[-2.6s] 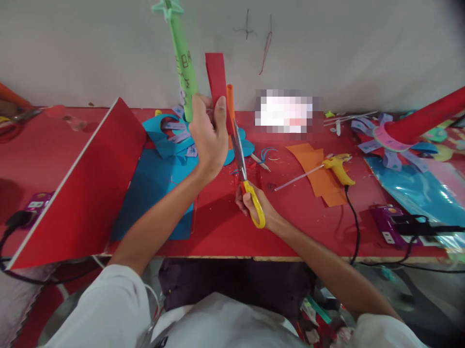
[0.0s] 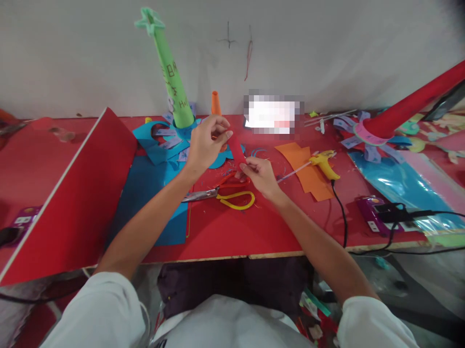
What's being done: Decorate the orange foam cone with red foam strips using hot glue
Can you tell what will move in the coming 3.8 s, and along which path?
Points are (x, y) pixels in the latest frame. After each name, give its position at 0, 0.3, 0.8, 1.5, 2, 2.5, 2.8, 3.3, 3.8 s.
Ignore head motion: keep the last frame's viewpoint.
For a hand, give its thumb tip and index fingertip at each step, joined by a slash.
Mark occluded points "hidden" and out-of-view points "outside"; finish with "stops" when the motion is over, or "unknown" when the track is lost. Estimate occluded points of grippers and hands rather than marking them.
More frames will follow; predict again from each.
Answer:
scissors with yellow and red handles: (217, 194) (217, 194) (217, 194) (219, 196) (239, 170) (231, 178) stops
bunch of red foam strips: (235, 149) (237, 148) (225, 129) (207, 96) (144, 54) (206, 101) (209, 106) (207, 107) (216, 114)
left hand: (232, 133)/(229, 130) (237, 134)/(232, 142) (229, 125)/(220, 143) (210, 97)/(200, 119) (160, 65)/(164, 101) (209, 103)/(201, 126) (215, 107)/(206, 130) (215, 107)/(205, 131) (220, 111)/(212, 134)
right hand: (238, 164)/(239, 172) (237, 164)/(239, 173) (223, 194)/(230, 193) (241, 191)/(231, 190) (231, 180)/(237, 183) (229, 188)/(226, 192) (228, 187)/(226, 194) (224, 187)/(229, 196) (223, 186)/(230, 195)

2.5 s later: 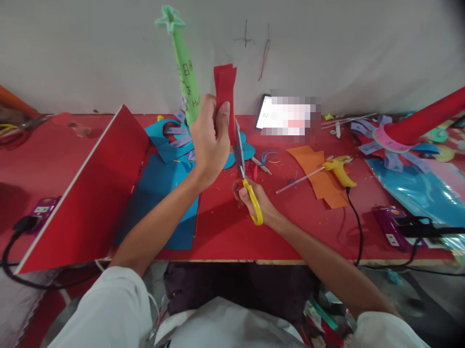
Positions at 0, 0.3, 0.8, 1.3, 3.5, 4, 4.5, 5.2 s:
scissors with yellow and red handles: (244, 180) (244, 179) (244, 179) (245, 177) (217, 192) (195, 183) (177, 175) (177, 175)
bunch of red foam strips: (226, 100) (228, 104) (225, 105) (233, 113) (259, 105) (304, 146) (246, 129) (255, 166)
left hand: (230, 101)/(217, 126) (235, 106)/(222, 129) (235, 106)/(221, 130) (238, 110)/(226, 133) (270, 114)/(234, 135) (291, 159)/(273, 166) (255, 130)/(233, 145) (251, 171)/(248, 166)
right hand: (241, 190)/(236, 193) (240, 189)/(236, 195) (236, 188)/(239, 197) (235, 187)/(240, 197) (217, 190)/(221, 186) unknown

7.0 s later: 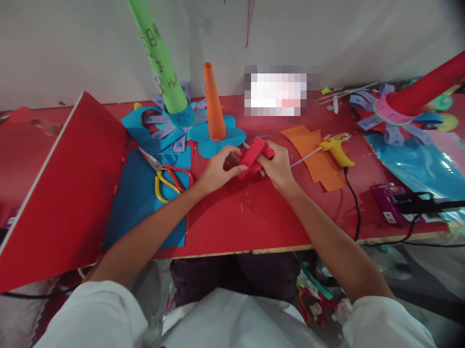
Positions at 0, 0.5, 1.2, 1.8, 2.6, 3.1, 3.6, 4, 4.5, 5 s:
left hand: (247, 164)/(239, 159) (240, 159)/(235, 160) (248, 169)/(243, 165) (248, 168)/(242, 169) (241, 155)/(243, 151) (243, 160)/(236, 162) (240, 159)/(234, 160) (232, 151)/(227, 153) (239, 162)/(230, 162) (236, 155)/(231, 146)
right hand: (250, 150)/(258, 157) (239, 161)/(246, 164) (246, 152)/(253, 159) (247, 150)/(255, 156) (245, 154)/(251, 158) (243, 160)/(249, 166) (247, 162)/(245, 163) (252, 149)/(260, 160) (267, 140)/(270, 152) (251, 153)/(260, 161)

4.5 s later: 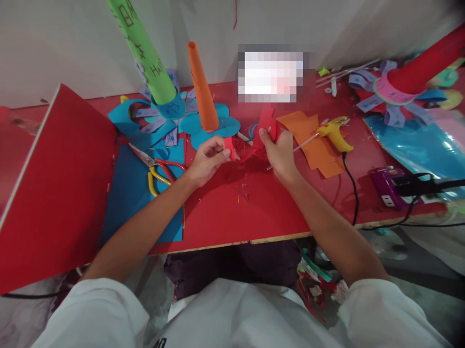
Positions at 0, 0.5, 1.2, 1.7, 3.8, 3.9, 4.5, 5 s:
bunch of red foam strips: (248, 145) (238, 146) (235, 149) (236, 149) (249, 156) (249, 156) (253, 153) (241, 158)
left hand: (231, 152)/(223, 153) (228, 145)/(223, 136) (226, 142)/(221, 141) (227, 142)/(221, 140) (242, 162)/(243, 162) (244, 163)/(245, 164) (242, 160)/(239, 164) (236, 151)/(228, 158)
right hand: (261, 127)/(265, 141) (244, 142)/(254, 151) (236, 153)/(247, 159) (239, 153)/(245, 158) (240, 140)/(241, 150) (240, 142)/(242, 146) (268, 123)/(265, 127) (262, 125)/(264, 134)

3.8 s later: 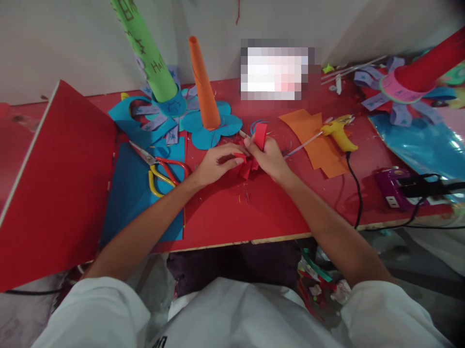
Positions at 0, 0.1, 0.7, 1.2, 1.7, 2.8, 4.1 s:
bunch of red foam strips: (251, 155) (251, 155) (255, 152) (242, 157) (240, 157) stops
left hand: (244, 161)/(245, 161) (246, 162)/(247, 163) (244, 159)/(241, 164) (238, 150)/(230, 157) (234, 145)/(228, 150) (236, 147)/(234, 149) (236, 148)/(234, 149)
right hand: (242, 138)/(243, 148) (241, 140)/(244, 145) (271, 121)/(267, 125) (264, 123)/(267, 132) (241, 141)/(255, 151) (239, 142)/(258, 154) (241, 140)/(255, 153)

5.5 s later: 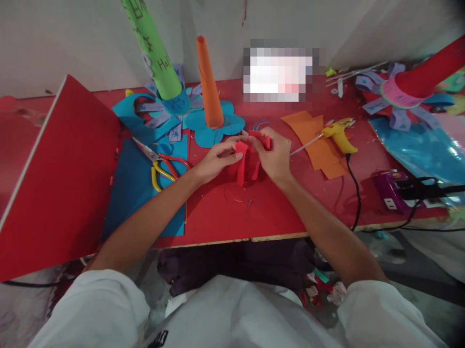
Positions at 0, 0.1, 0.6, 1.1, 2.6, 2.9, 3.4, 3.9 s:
bunch of red foam strips: (246, 157) (245, 157) (241, 151) (244, 158) (160, 141) stops
orange foam cone with blue flower base: (211, 90) (211, 90) (211, 90) (211, 90) (211, 90) (225, 84) hidden hidden
left hand: (243, 155)/(244, 155) (245, 156)/(243, 157) (240, 148)/(236, 139) (249, 161)/(245, 153) (200, 119)/(176, 75) (231, 95)/(229, 82) unknown
right hand: (248, 134)/(258, 145) (242, 137)/(252, 148) (260, 126)/(256, 135) (253, 135)/(242, 135) (252, 137)/(246, 139) (257, 141)/(250, 142) (265, 134)/(260, 137) (261, 133)/(253, 135)

